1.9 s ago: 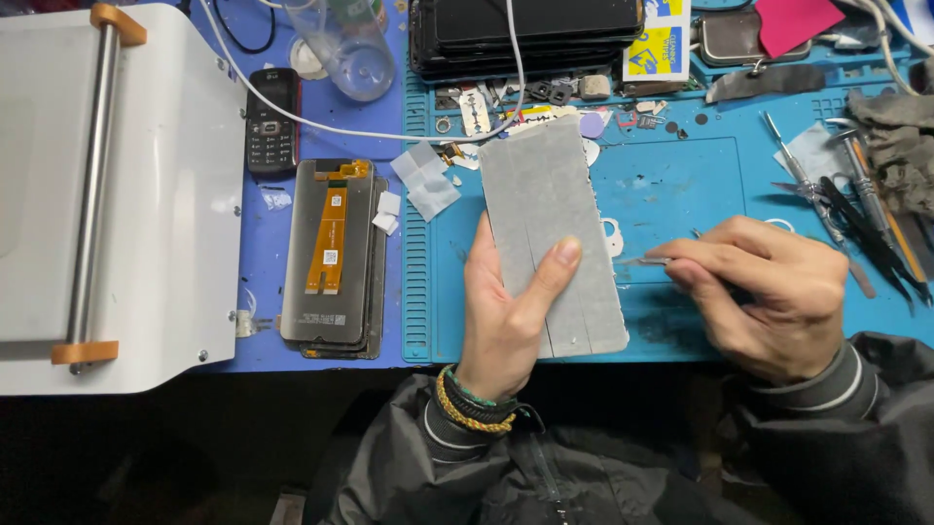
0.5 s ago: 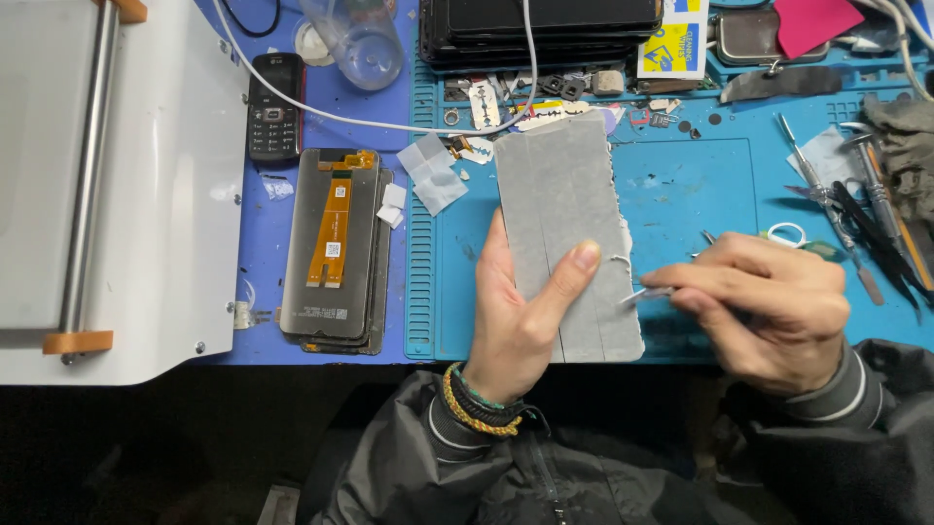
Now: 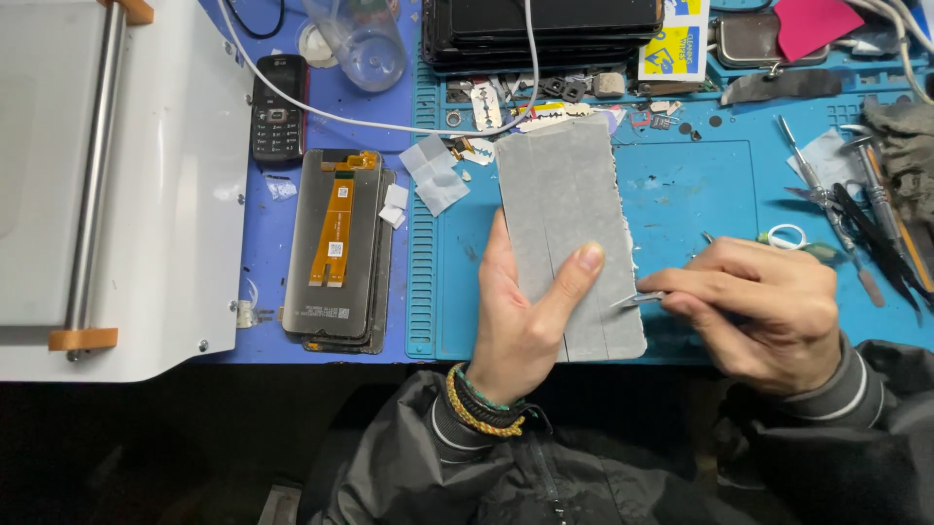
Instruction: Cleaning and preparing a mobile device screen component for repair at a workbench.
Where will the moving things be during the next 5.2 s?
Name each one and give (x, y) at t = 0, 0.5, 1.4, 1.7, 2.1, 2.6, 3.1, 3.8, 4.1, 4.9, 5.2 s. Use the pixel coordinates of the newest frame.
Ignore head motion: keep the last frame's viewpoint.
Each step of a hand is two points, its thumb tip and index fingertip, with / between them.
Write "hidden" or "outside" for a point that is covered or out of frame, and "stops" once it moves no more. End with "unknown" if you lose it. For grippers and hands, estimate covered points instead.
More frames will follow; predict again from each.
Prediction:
grey rectangular screen panel: (569, 241) (572, 242) (583, 250) (578, 258) (581, 261) (583, 264) (592, 265) (587, 254) (579, 249) (579, 248) (585, 255)
thin metal blade tool: (648, 298) (652, 286) (651, 283) (672, 269) (709, 247) (702, 253) (667, 288) (653, 256) (657, 281) (681, 258) (678, 229)
left hand: (591, 249)/(563, 192) (596, 253)/(566, 190) (606, 257)/(587, 201) (599, 257)/(579, 199) (600, 258)/(582, 198) (605, 263)/(586, 201) (617, 268)/(601, 203) (612, 265)/(593, 205) (602, 257)/(577, 191) (598, 257)/(580, 200) (609, 267)/(591, 205)
right hand: (669, 293)/(645, 283) (670, 281)/(649, 277) (672, 278)/(651, 271) (697, 273)/(672, 263) (732, 242)/(704, 238) (717, 252)/(690, 244) (683, 288)/(657, 275) (680, 255)/(663, 254) (676, 276)/(656, 275) (703, 253)/(680, 247) (700, 222)/(688, 224)

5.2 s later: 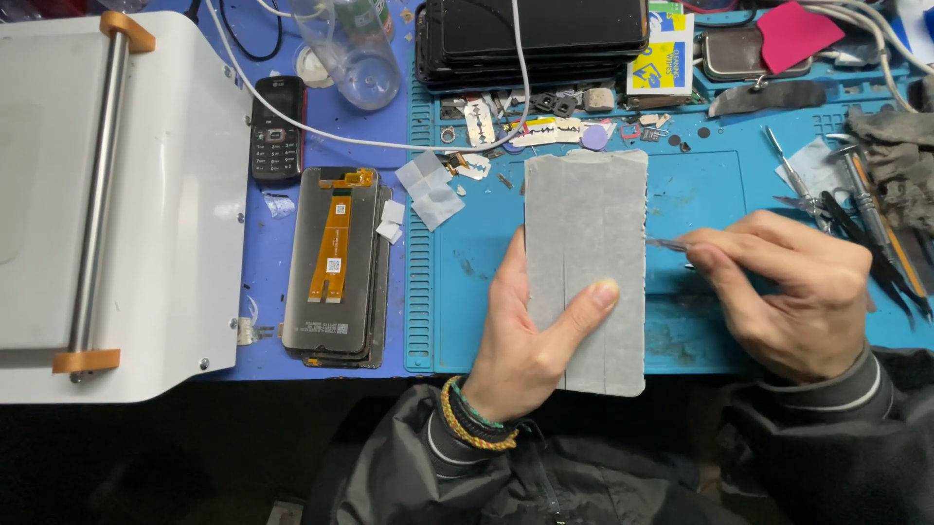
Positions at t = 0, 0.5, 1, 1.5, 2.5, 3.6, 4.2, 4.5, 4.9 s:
grey rectangular screen panel: (585, 273) (592, 280) (593, 280) (599, 285) (608, 289) (607, 285) (609, 285) (599, 276) (611, 282)
thin metal blade tool: (677, 245) (663, 299) (671, 275) (709, 239) (675, 282) (731, 213) (683, 219) (691, 266) (693, 230)
left hand: (610, 284)/(590, 223) (612, 289)/(598, 218) (611, 289)/(597, 221) (619, 298)/(602, 225) (625, 305)/(611, 225) (623, 300)/(608, 227) (620, 292)/(610, 228) (615, 285)/(604, 222) (624, 294)/(609, 225)
right hand: (698, 237)/(686, 239) (682, 297)/(665, 291) (697, 266)/(674, 267) (730, 227)/(712, 225) (693, 277)/(678, 275) (734, 223)/(720, 207) (711, 213)/(691, 197) (715, 250)/(687, 244) (727, 213)/(698, 212)

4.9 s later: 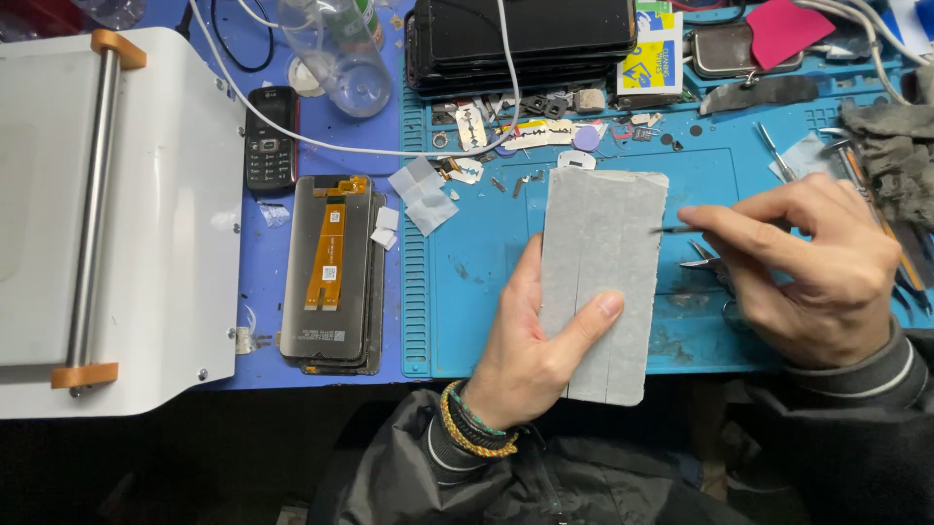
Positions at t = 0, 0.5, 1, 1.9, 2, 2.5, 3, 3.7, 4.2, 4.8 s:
grey rectangular screen panel: (601, 284) (599, 284) (601, 285) (595, 281) (583, 275) (581, 266) (597, 290) (594, 287) (568, 269) (576, 261)
thin metal blade tool: (684, 229) (676, 242) (678, 244) (681, 230) (681, 253) (733, 212) (699, 220) (713, 230) (723, 215) (686, 227)
left hand: (613, 296)/(599, 227) (612, 293)/(601, 231) (615, 296)/(601, 228) (614, 293)/(599, 228) (601, 285)/(583, 224) (600, 280)/(582, 224) (618, 297)/(606, 226) (617, 293)/(608, 222) (584, 274)/(561, 206) (598, 272)/(572, 221)
right hand: (718, 211)/(688, 211) (717, 220)/(681, 223) (719, 224)/(681, 222) (727, 210)/(687, 207) (726, 233)/(681, 233) (661, 237)/(657, 221) (662, 235)/(667, 264) (675, 238)/(646, 269) (688, 216)/(659, 249) (628, 254)/(635, 264)

